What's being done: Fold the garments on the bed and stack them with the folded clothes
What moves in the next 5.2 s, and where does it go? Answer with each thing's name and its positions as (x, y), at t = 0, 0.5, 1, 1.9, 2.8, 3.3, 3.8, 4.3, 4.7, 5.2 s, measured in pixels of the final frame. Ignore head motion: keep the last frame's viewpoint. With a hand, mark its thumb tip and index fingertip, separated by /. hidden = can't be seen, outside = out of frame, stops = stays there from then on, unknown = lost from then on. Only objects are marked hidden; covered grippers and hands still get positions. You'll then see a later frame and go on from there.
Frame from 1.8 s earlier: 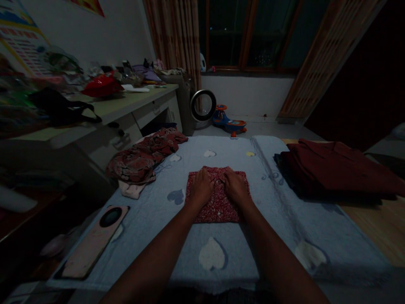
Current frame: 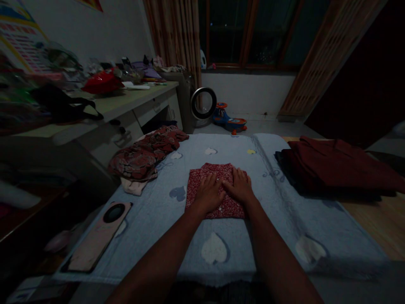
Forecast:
left hand: (224, 192)/(223, 179) (223, 193)/(223, 179) (224, 192)/(223, 179) (210, 177)/(209, 167) (216, 200)/(218, 190) (218, 202)/(221, 192) (218, 204)/(220, 192) (218, 204)/(220, 193) (223, 195)/(227, 184) (227, 199)/(228, 189)
right hand: (225, 180)/(234, 167) (231, 190)/(230, 178) (234, 184)/(240, 176) (225, 183)/(221, 174) (221, 189)/(216, 183) (223, 195)/(218, 184) (231, 198)/(237, 186) (227, 197)/(228, 185) (228, 197)/(231, 184) (234, 195)/(239, 186)

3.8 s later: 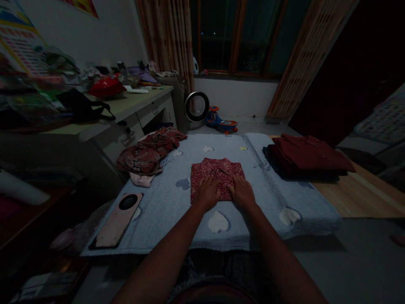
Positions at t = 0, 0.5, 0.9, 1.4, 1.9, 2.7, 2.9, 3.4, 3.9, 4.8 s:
left hand: (218, 190)/(219, 181) (218, 190)/(220, 181) (222, 182)/(225, 174) (225, 185)/(226, 178) (225, 186)/(226, 176) (226, 186)/(226, 177) (224, 185)/(225, 176) (208, 173)/(210, 164) (203, 173)/(200, 167) (220, 189)/(220, 181)
right hand: (229, 185)/(233, 175) (226, 184)/(225, 174) (226, 184)/(228, 174) (231, 182)/(234, 175) (228, 174)/(229, 167) (233, 171)/(233, 163) (227, 178)/(226, 169) (222, 181)/(224, 170) (221, 182)/(225, 170) (235, 180)/(232, 178)

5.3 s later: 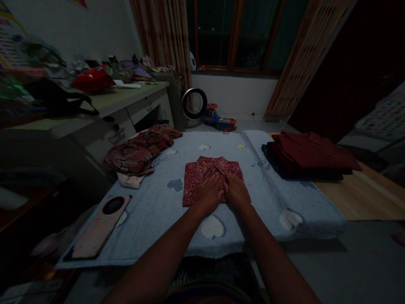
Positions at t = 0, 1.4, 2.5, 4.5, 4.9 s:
red speckled collared shirt: (214, 181) (214, 181) (214, 179) (315, 144) (315, 146)
left hand: (222, 191)/(222, 180) (194, 175)/(191, 171) (201, 177)/(203, 166) (300, 151)/(299, 137) (299, 133)/(296, 125)
right hand: (225, 183)/(226, 174) (232, 176)/(236, 176) (230, 173)/(228, 171) (334, 131)/(338, 133) (309, 134)/(307, 132)

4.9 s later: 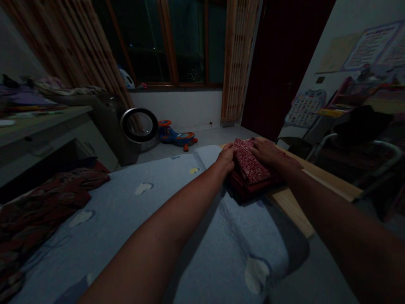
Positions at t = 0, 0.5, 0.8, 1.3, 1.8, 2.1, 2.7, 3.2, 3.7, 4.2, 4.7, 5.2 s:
rust-red large floral print garment: (41, 209) (41, 209) (41, 209) (41, 209) (41, 209) (38, 226) (121, 222) (135, 217) (156, 213) (157, 212) (154, 219) (157, 213)
left hand: (241, 150)/(237, 140) (233, 162)/(222, 149) (203, 188)/(198, 166) (127, 242)/(125, 219) (7, 286)/(11, 271) outside (136, 285)/(149, 251) (49, 278)/(47, 251) outside/(25, 295) (110, 246)/(113, 228) (33, 277)/(50, 262) (40, 292)/(15, 270)

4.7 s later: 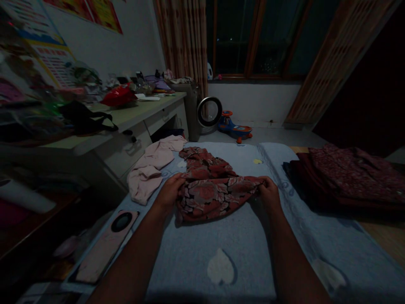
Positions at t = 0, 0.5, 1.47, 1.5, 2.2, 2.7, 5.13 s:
rust-red large floral print garment: (214, 187) (214, 184) (227, 204) (226, 199) (218, 181) (221, 189) (205, 175)
left hand: (187, 180)/(189, 178) (180, 190)/(173, 174) (208, 214)/(218, 211) (209, 210)/(218, 207) (197, 202)/(202, 188) (228, 259)/(243, 260) (192, 173)/(193, 170)
right hand: (257, 185)/(256, 181) (253, 187)/(256, 171) (260, 174)/(257, 177) (260, 173)/(256, 176) (238, 195)/(238, 184) (235, 214)/(234, 213) (219, 192)/(215, 188)

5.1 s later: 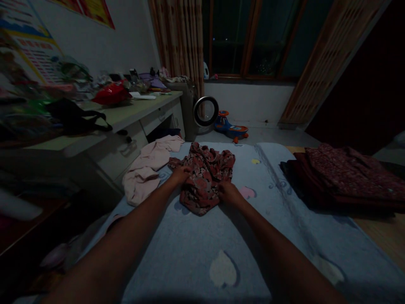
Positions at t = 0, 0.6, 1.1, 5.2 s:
rust-red large floral print garment: (204, 176) (212, 186) (211, 183) (218, 197)
left hand: (190, 174)/(191, 171) (185, 210)/(189, 189) unknown
right hand: (219, 193)/(214, 189) (259, 189)/(259, 182) (248, 200)/(238, 193) (240, 159)/(241, 149)

